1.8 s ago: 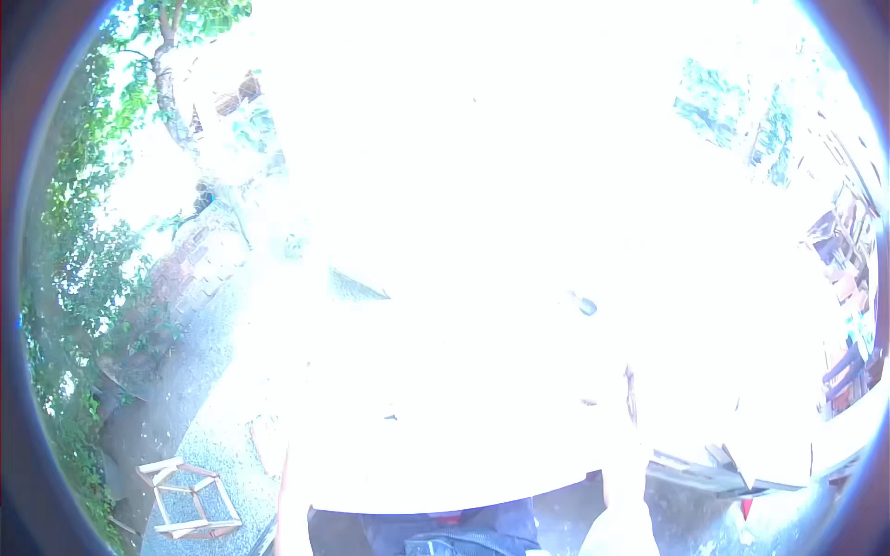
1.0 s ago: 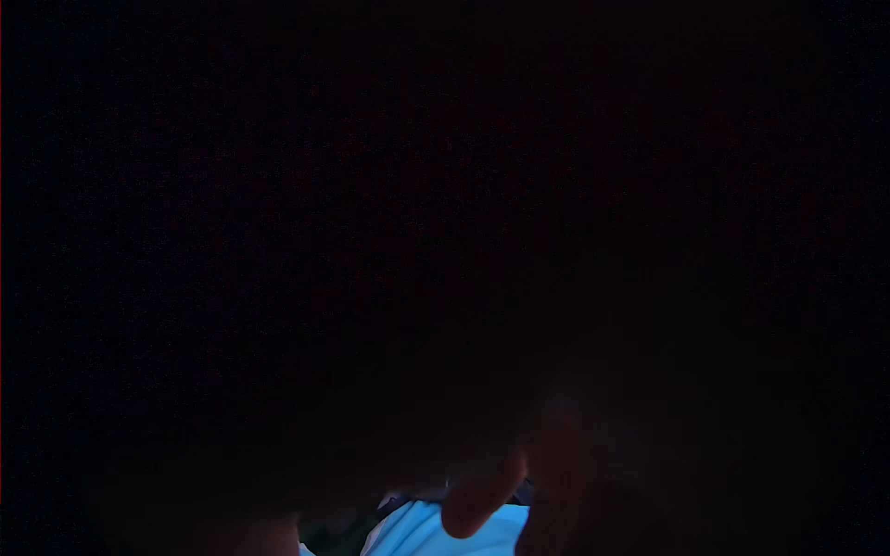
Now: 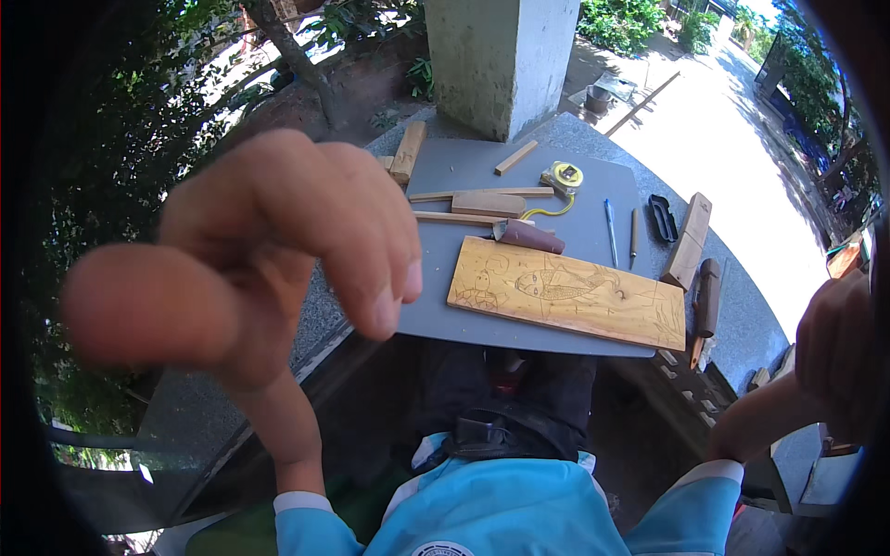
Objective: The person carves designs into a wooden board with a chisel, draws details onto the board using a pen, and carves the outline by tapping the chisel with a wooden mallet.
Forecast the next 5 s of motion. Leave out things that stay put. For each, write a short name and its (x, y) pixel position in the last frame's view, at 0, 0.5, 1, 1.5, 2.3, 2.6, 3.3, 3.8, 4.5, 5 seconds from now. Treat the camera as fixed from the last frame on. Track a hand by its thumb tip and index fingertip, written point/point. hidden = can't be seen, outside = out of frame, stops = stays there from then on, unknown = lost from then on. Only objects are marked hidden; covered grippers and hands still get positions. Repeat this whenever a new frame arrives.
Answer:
yellow wooden board with drawn design: (570, 295) (568, 304) (554, 304) (557, 299) (551, 303) stops
wooden-handled carving chisel: (634, 236) (634, 236) (634, 236) (635, 225) (534, 246) (529, 241) (519, 228) stops
thick reddish-brown sandpaper roll: (528, 236) (470, 229) (416, 253) stops
left hand: (186, 375)/(336, 322) (463, 248)/(465, 226) (425, 280)/(422, 259) (505, 358)/(509, 344) (474, 287)/(476, 267) (492, 285)/(490, 266) (510, 281)/(499, 273) (507, 283)/(499, 273) stops
right hand: (810, 321)/(754, 342) (496, 353)/(506, 311) (521, 331)/(517, 295) (629, 249)/(635, 249) (505, 275)/(511, 273) (517, 220)/(519, 251) (508, 217)/(518, 204) (508, 217)/(517, 203) (505, 225)/(514, 205) (501, 225)/(512, 205)

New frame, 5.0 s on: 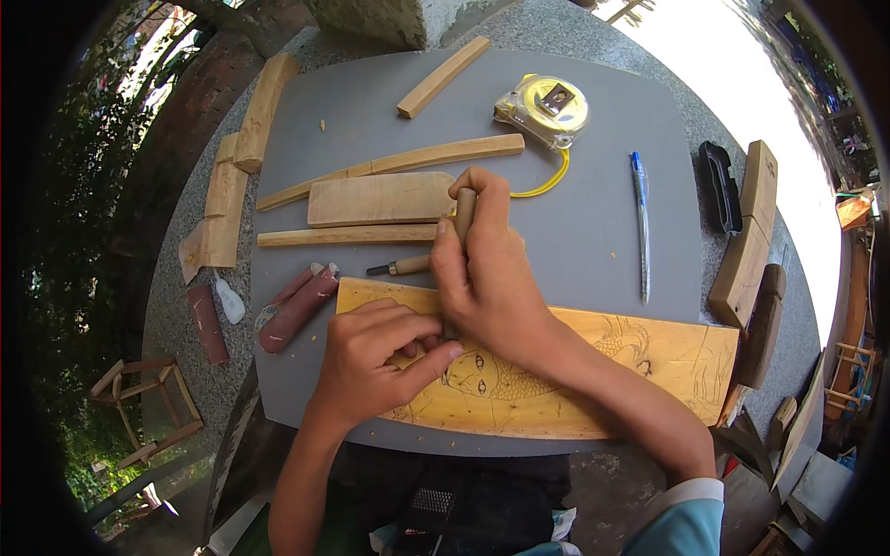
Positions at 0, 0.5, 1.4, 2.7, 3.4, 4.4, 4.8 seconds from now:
wooden-handled carving chisel: (458, 254) (457, 254) (447, 261) (493, 393) (464, 390) (475, 393) (564, 426)
left hand: (452, 352)/(437, 334) (449, 347)/(437, 330) (451, 355)/(436, 342) (414, 301)/(426, 287) (417, 303)/(430, 286) (414, 303)/(427, 285) (423, 307)/(434, 287)
right hand: (438, 235)/(460, 185) (439, 223)/(457, 181) (419, 242)/(434, 197) (493, 409)/(515, 397) (467, 400)/(502, 415) (477, 420)/(499, 428) (564, 359)/(577, 344)

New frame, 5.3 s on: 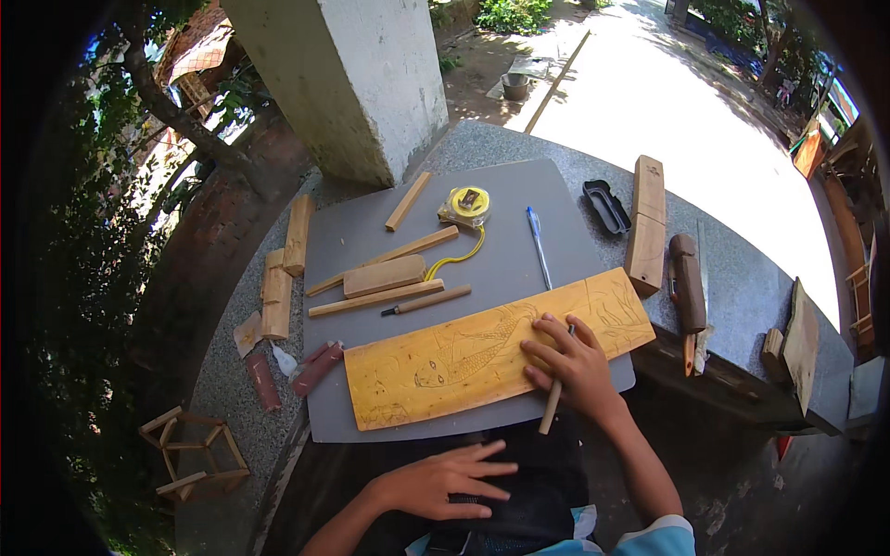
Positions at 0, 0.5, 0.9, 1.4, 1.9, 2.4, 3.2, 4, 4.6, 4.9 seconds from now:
yellow wooden board with drawn design: (501, 352) (504, 349) (484, 365) (484, 365) (484, 365) (484, 365) (484, 365) (484, 365) (493, 346) (480, 359)
wooden-handled carving chisel: (558, 382) (552, 383) (373, 368) (362, 345) (360, 344) (358, 343) (358, 343) (364, 345) (351, 345) (355, 343)
blue ballpoint pen: (540, 247) (540, 247) (539, 238) (476, 323) (454, 363) (462, 373) (460, 367) (622, 362) (561, 337) (493, 382)
left hand: (488, 483)/(499, 433) (467, 473)/(475, 423) (371, 392)/(367, 368) (371, 360)/(370, 333) (372, 365)/(370, 334) (370, 370)/(372, 339) (372, 369)/(374, 338) (372, 365)/(378, 340) (374, 370)/(381, 349) (404, 380)/(405, 354)
right hand: (529, 370)/(530, 345) (529, 362)/(536, 343) (535, 257)/(559, 240) (510, 312)/(475, 303) (438, 334)/(448, 346) (437, 376)/(458, 380) (436, 379)/(461, 382) (610, 307)/(614, 303) (537, 309)/(546, 305) (456, 363)/(474, 376)

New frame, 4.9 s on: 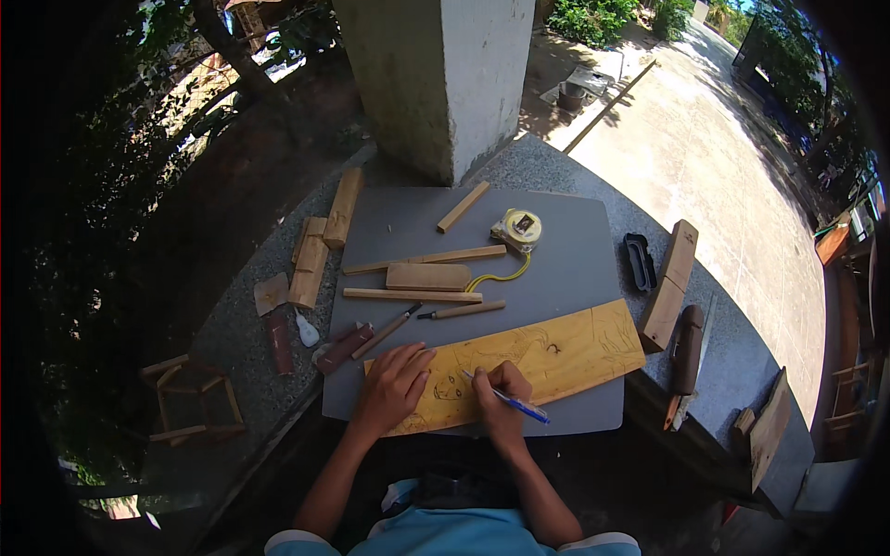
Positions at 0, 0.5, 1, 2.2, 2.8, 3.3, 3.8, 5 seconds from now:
blue ballpoint pen: (508, 398) (483, 410) (472, 415) (515, 379) (516, 398) (521, 405) (542, 380) (564, 295)
left hand: (424, 375)/(430, 352) (430, 385)/(435, 363) (428, 386)/(434, 364) (432, 374)/(435, 354) (433, 371)/(436, 353) (434, 371)/(437, 355) (457, 403)/(455, 359) (374, 332)/(368, 320)
right hand: (477, 371)/(489, 387) (475, 385)/(478, 402) (461, 394)/(471, 413) (479, 366)/(498, 373) (490, 382)/(505, 388) (489, 392)/(503, 398) (517, 361)/(521, 357) (507, 310)/(508, 291)

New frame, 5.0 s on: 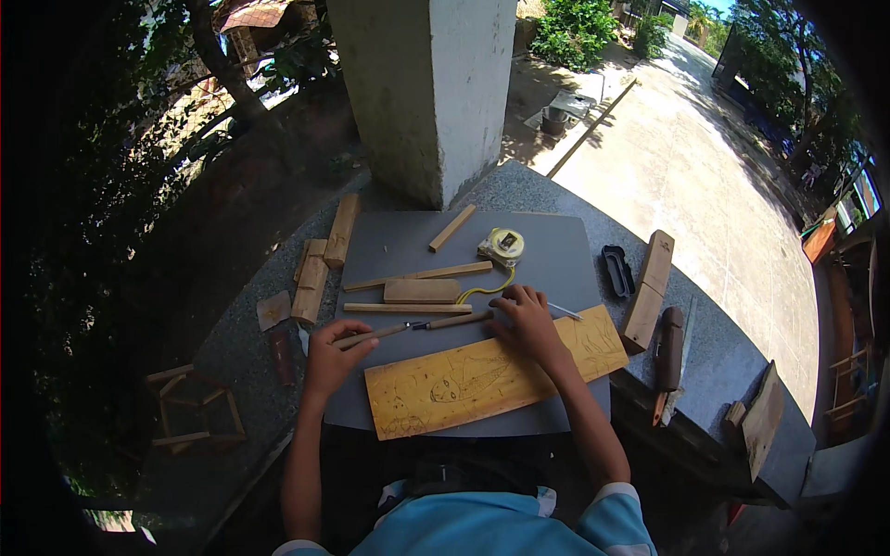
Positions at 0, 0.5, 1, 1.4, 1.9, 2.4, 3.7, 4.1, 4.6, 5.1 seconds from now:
wooden-handled carving chisel: (375, 334) (398, 333) (396, 336) (404, 338) (429, 362) (435, 363) (430, 355) (432, 356) stops
dark brown wooden mallet: (669, 349) (669, 349) (669, 349) (674, 352) (642, 349) (630, 348) (539, 359) (475, 361) (446, 336) (474, 348)
left hand: (373, 343)/(367, 332) (403, 342)/(407, 333) (400, 342)/(405, 328) (414, 347)/(414, 328) (435, 371)/(442, 351) (447, 375)/(434, 369) (446, 367)/(432, 360) (444, 369)/(435, 353) (449, 365)/(442, 350) (450, 371)/(436, 365)
right hand: (494, 322)/(495, 305) (507, 344)/(506, 328) (574, 408)/(582, 385) (665, 366)/(690, 348) (623, 391)/(649, 359) (609, 397)/(634, 358) (543, 416)/(567, 356) (508, 430)/(508, 345) (484, 411)/(461, 347) (508, 412)/(499, 348)

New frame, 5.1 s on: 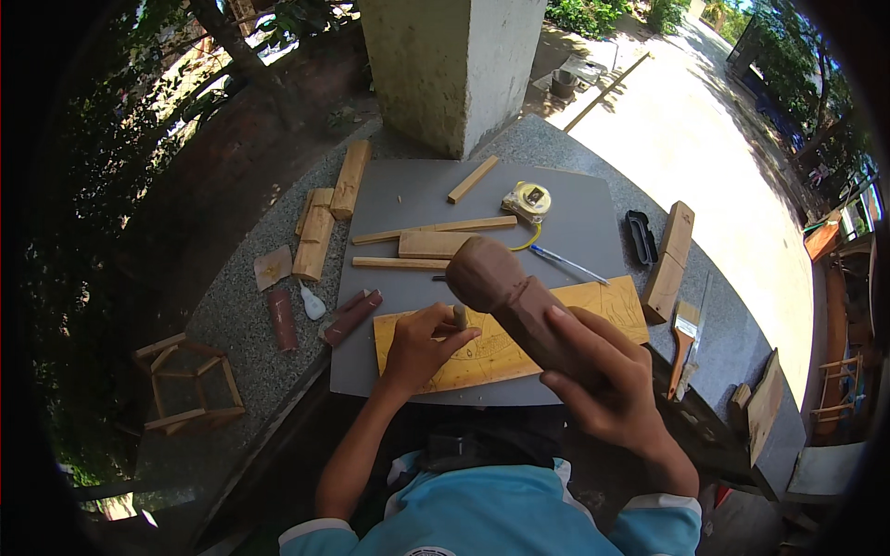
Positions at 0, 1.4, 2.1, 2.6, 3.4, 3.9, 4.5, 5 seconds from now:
wooden-handled carving chisel: (460, 318) (450, 316) (436, 315) (450, 320) (455, 319) (458, 318) (420, 304) (434, 306)
dark brown wooden mallet: (524, 310) (601, 321) (584, 323) (540, 325) (491, 326) (561, 309) (552, 279) (550, 278)
left hand: (472, 332)/(457, 325) (460, 326)/(454, 316) (450, 324)/(445, 315) (461, 329)/(453, 321) (466, 334)/(459, 323) (469, 329)/(461, 314) (428, 312)/(424, 284) (433, 307)/(431, 275)
right hand: (551, 382)/(550, 310) (606, 379)/(628, 324) (593, 379)/(613, 323) (558, 384)/(570, 322) (521, 396)/(510, 331) (561, 384)/(585, 319) (554, 312)/(566, 281) (552, 312)/(566, 279)

